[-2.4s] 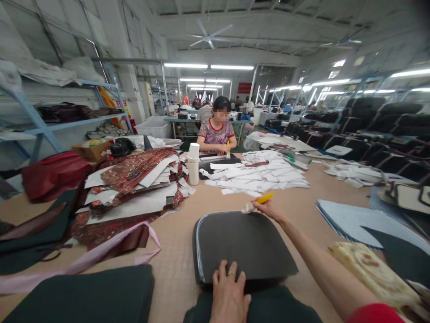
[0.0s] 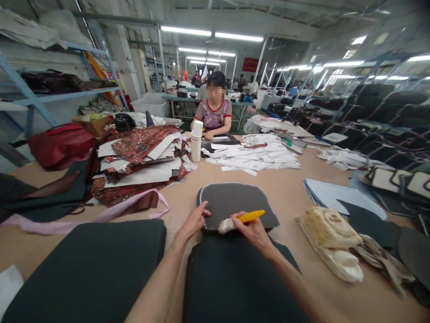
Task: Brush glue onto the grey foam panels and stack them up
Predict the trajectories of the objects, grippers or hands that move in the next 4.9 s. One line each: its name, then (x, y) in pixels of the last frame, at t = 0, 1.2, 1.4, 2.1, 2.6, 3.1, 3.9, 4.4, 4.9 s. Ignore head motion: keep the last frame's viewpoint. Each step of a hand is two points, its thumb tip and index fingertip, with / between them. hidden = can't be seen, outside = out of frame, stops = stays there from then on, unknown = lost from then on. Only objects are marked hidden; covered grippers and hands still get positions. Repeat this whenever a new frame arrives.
yellow-handled glue brush: (242, 219) (334, 226) (346, 229) (326, 219) (374, 242) outside outside outside outside
grey foam panel: (236, 205) (236, 205) (238, 204) (254, 192) (290, 207) (320, 226) (305, 254) (290, 269) (264, 292)
dark green fabric panel: (235, 283) (235, 283) (235, 283) (235, 283) (235, 283) (235, 283) (235, 283) (241, 261) hidden
left hand: (203, 216)/(209, 203) (230, 229)/(237, 213) (229, 226)/(236, 213) (228, 195)/(235, 193) (245, 202)/(249, 182) outside/(231, 297) outside (218, 306)/(231, 279) (219, 322)/(189, 272)
right hand: (230, 218)/(230, 220) (315, 218)/(316, 227) (330, 221)/(324, 220) (308, 219)/(311, 201) (347, 230)/(342, 222) (420, 309)/(419, 294) outside outside/(382, 320) (337, 318)/(331, 284)

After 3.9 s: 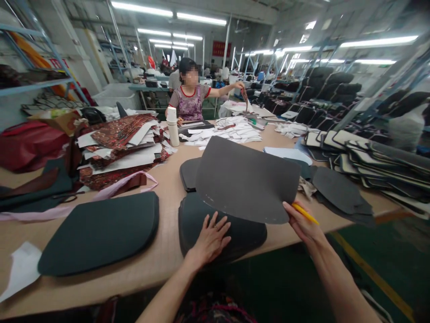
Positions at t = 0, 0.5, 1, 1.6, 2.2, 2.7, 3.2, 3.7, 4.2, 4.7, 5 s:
yellow-handled glue brush: (302, 212) (295, 205) (272, 205) (267, 208) (265, 206) (263, 205) (263, 206) (265, 209) (256, 216) stops
grey foam panel: (247, 181) (237, 189) (225, 207) (222, 211) (221, 211) (221, 211) (221, 213) (223, 213) (220, 214) stops
dark green fabric panel: (225, 228) (219, 209) hidden hidden hidden hidden hidden hidden hidden hidden hidden
left hand: (228, 238)/(232, 225) (194, 209)/(204, 202) (198, 223)/(177, 205) (197, 226)/(177, 207) (197, 226)/(179, 206) (197, 225)/(183, 204) (198, 225)/(183, 203) (198, 229)/(183, 205) (197, 231)/(179, 207) (196, 232)/(180, 206) (194, 232)/(185, 208)
right hand: (283, 204)/(283, 199) (279, 202)/(279, 198) (261, 206)/(262, 194) (258, 210)/(258, 199) (257, 210)/(256, 199) (257, 209)/(254, 198) (258, 209)/(254, 199) (254, 212)/(254, 204) (247, 220)/(246, 212) stops

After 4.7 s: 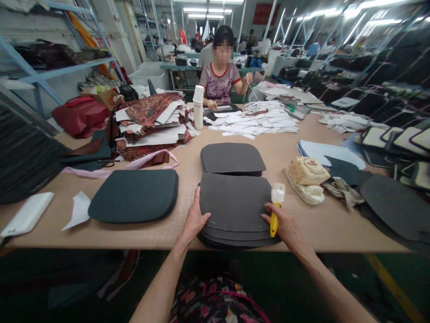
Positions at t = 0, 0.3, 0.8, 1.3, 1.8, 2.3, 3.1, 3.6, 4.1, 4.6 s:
yellow-handled glue brush: (275, 212) (276, 212) (276, 219) (261, 209) (262, 217) (261, 213) (288, 197) (263, 200) (265, 202) (267, 202)
grey foam panel: (235, 202) (236, 203) (236, 208) (239, 214) (239, 218) (236, 211) (241, 210) (236, 211) (233, 211) (233, 211)
left hand: (210, 214)/(197, 187) (207, 213)/(202, 190) (204, 219)/(217, 213) (205, 228)/(217, 221) (232, 205)/(232, 192) (232, 204)/(229, 188) (230, 199)/(231, 186) (201, 200)/(199, 191) (199, 201)/(201, 193) (200, 203)/(202, 194)
right hand: (264, 214)/(264, 206) (264, 215)/(265, 206) (266, 220)/(265, 212) (253, 211)/(250, 203) (254, 220)/(251, 215) (253, 217)/(249, 209) (275, 193)/(275, 189) (255, 202)/(254, 195) stops

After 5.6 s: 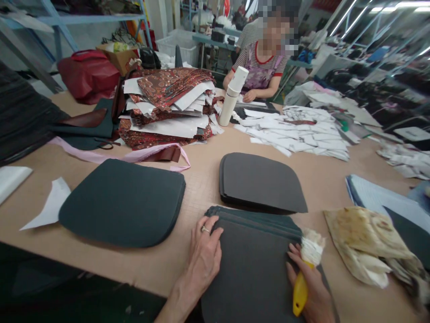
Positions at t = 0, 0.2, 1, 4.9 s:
yellow-handled glue brush: (306, 271) (306, 271) (306, 271) (366, 286)
dark green fabric panel: hidden hidden (124, 204) (279, 272)
left hand: (214, 241)/(226, 229) (226, 235)/(238, 224) (259, 246)/(267, 228) (229, 273)/(213, 237)
right hand: (293, 266)/(289, 253) (288, 265)/(289, 251) (290, 264)/(290, 252) (345, 281)/(344, 258)

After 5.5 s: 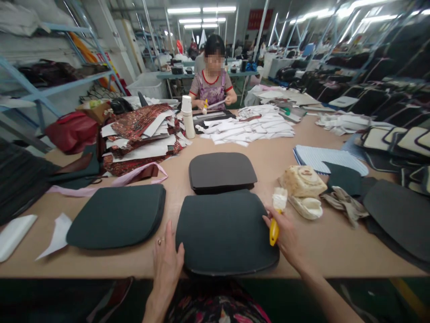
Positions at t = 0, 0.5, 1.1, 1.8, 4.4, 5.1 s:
yellow-handled glue brush: (276, 218) (232, 160) (195, 158) (210, 144) (246, 171) (210, 179)
left hand: (179, 241)/(171, 221) (228, 196)/(226, 184) (221, 192)/(220, 182) (220, 193)/(220, 182) (193, 171)/(198, 164) (190, 182)/(196, 169)
right hand: (268, 218)/(267, 209) (216, 157)/(214, 158) (189, 161)/(190, 162) (202, 142)/(204, 147) (237, 168)/(236, 170) (203, 177)/(204, 181)

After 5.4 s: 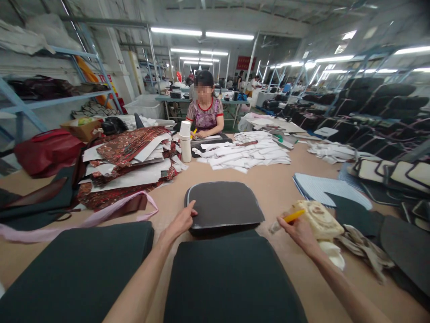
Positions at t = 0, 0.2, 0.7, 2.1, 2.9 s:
yellow-handled glue brush: (288, 219) (312, 220) (290, 217) hidden (322, 304)
grey foam panel: (224, 204) (224, 204) (224, 204) (255, 238) (235, 297)
left hand: (191, 219)/(198, 203) (217, 229)/(220, 205) (217, 226)/(223, 205) (219, 286)/(183, 231) outside/(159, 284)
right hand: (278, 218)/(281, 226) (301, 215)/(302, 225) (280, 212)/(284, 222) unknown

